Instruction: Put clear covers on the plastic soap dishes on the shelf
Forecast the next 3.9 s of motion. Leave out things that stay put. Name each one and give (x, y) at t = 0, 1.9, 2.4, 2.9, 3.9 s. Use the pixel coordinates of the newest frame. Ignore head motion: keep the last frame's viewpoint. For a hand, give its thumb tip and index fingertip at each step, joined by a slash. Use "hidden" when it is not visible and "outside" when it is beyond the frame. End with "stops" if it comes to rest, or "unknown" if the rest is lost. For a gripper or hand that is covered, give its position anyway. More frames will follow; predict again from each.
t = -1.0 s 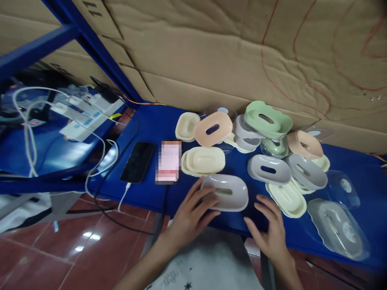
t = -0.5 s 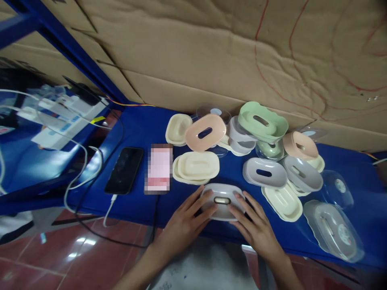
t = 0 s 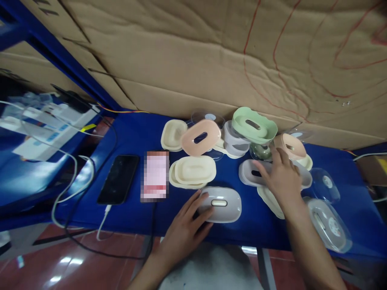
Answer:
gray oval slotted soap dish tray: (220, 205) (226, 208) (287, 215) (361, 224) (361, 224)
clear plastic cover with sticker: (261, 150) (226, 205) (290, 213) (363, 221) (363, 221)
gray oval slotted soap dish tray: (254, 172) (254, 172) (254, 172) (254, 172) (254, 186)
cream soap dish base: (272, 201) (272, 201) (272, 201) (272, 201) (243, 206)
left hand: (208, 221)/(215, 211) (211, 224)/(213, 202) (198, 203)/(203, 190) (199, 199)/(203, 186) (229, 219)/(229, 219)
right hand: (257, 162)/(271, 148) (238, 221)/(234, 206) unknown

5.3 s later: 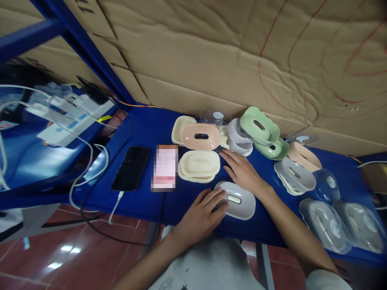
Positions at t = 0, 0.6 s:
clear plastic cover with sticker: (223, 151) (234, 169)
right hand: (227, 167)/(219, 153) (237, 183)/(235, 167)

